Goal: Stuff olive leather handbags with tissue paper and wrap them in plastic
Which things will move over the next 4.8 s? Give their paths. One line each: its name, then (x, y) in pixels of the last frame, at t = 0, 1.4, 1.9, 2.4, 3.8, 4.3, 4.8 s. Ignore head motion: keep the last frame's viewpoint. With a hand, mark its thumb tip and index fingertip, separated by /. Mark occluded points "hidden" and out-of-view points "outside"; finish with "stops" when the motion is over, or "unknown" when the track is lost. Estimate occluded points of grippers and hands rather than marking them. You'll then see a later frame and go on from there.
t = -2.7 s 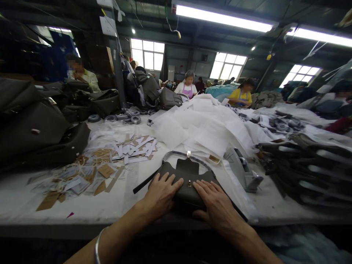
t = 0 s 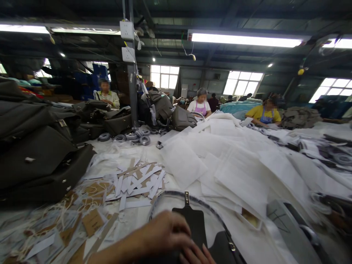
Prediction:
olive leather handbag with clasp flap: (193, 246) hidden hidden outside stops

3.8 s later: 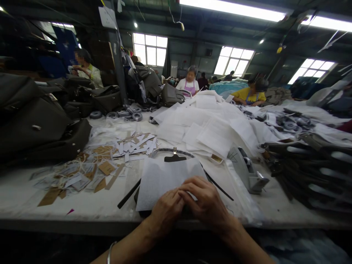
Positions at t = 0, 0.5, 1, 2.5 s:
left hand: (182, 203)/(188, 198) (183, 202)/(188, 198) (184, 203)/(187, 202) (178, 181)/(179, 180)
right hand: (183, 195)/(181, 199) (184, 193)/(181, 195) (186, 195)/(184, 199) (186, 187)/(179, 189)

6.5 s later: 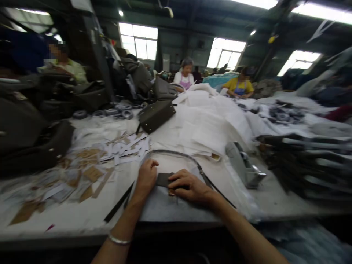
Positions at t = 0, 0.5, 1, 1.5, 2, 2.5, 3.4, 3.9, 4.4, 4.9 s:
olive leather handbag with clasp flap: (169, 189) (166, 195) (166, 196) stops
white tissue sheet: (171, 198) (166, 204) (166, 204) (167, 204) (166, 203) (166, 204) (166, 203) (166, 202) (166, 200) (164, 199)
left hand: (162, 160)/(161, 158) (153, 172)/(160, 170) (163, 227)/(172, 205) (158, 216)/(166, 216) (159, 208)/(168, 203) (161, 226)/(176, 211) (170, 227)/(177, 209) (176, 222)/(177, 206) (172, 226)/(176, 209) (167, 223)/(177, 209)
right hand: (171, 195)/(165, 191) (170, 201)/(167, 195) (174, 199)/(168, 194) (175, 198)/(168, 196) (173, 197)/(168, 193) (172, 201)/(168, 195) (172, 199)/(169, 194) (171, 196)/(168, 193) (170, 203)/(167, 204) (169, 199)/(169, 197)

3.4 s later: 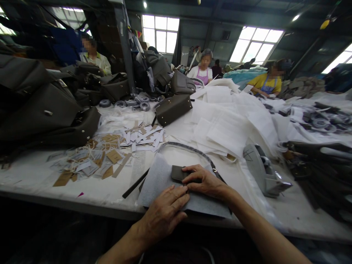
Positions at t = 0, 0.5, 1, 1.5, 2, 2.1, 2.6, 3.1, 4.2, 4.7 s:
white tissue sheet: (180, 191) (180, 190) (179, 189) (178, 187) (180, 187) (179, 186) (180, 187) (178, 187) (178, 181) (181, 183)
left hand: (183, 213)/(191, 198) (189, 210)/(191, 196) (184, 212)/(190, 198) (179, 209)/(190, 198) (184, 204)/(191, 194) (184, 205)/(191, 193) (196, 204)/(194, 195) (189, 205)/(193, 195) (179, 199)/(194, 190) (179, 197)/(192, 188)
right hand: (186, 189)/(183, 184) (185, 186)/(182, 183) (183, 192)/(180, 192) (183, 188)/(183, 187) (198, 220)/(191, 191) (196, 219)/(191, 191) (205, 205)/(198, 200) (204, 218)/(195, 186) (220, 218)/(215, 198) outside

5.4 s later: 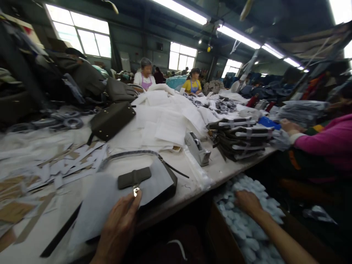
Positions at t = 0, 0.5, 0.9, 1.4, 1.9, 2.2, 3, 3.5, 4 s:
olive leather handbag with clasp flap: (135, 192) (133, 195) (131, 196) (134, 193) (131, 194) (133, 193) (124, 209) (96, 222) (91, 210)
white tissue sheet: (128, 196) (127, 193) (126, 194) (131, 195) (128, 196) (129, 195) (118, 212) (86, 227) (80, 211)
pale blue foam tube: hidden (211, 227) (141, 210) hidden hidden hidden hidden outside (73, 238)
left hand: (130, 210)/(141, 194) (127, 206)/(137, 205) (130, 208)/(139, 201) (135, 208)/(145, 192) (139, 209)/(144, 196) (146, 208)/(146, 194) (123, 228)/(135, 212) (89, 250)/(110, 226) (97, 225)/(111, 205)
right hand: (238, 199)/(236, 199) (230, 190)/(225, 188) (166, 197)/(170, 194) (172, 191)/(174, 188) (156, 202)/(143, 198) (157, 201)/(145, 196) (143, 225)/(134, 214) (120, 235)/(111, 224) (119, 220)/(108, 211)

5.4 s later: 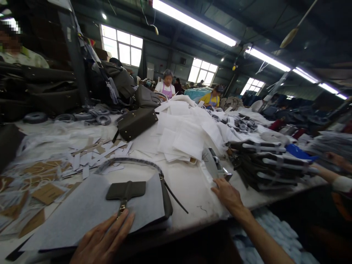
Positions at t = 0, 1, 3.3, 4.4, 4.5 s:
olive leather handbag with clasp flap: (121, 207) (120, 214) (115, 202) (126, 205) (126, 207)
white tissue sheet: (107, 210) (111, 216) (105, 201) (117, 208) (118, 208)
pale blue foam tube: hidden (117, 245) (121, 224) hidden hidden
translucent white wrapping strip: (216, 192) outside (121, 245) (143, 210) (141, 211)
left hand: (111, 240)/(133, 219) (121, 239)/(134, 220) (102, 225)/(119, 207) (137, 225)/(145, 212) (137, 225)/(144, 213)
right hand: (214, 186)/(214, 186) outside (151, 197)/(150, 198) (154, 231)/(145, 218) (145, 226)/(135, 215)

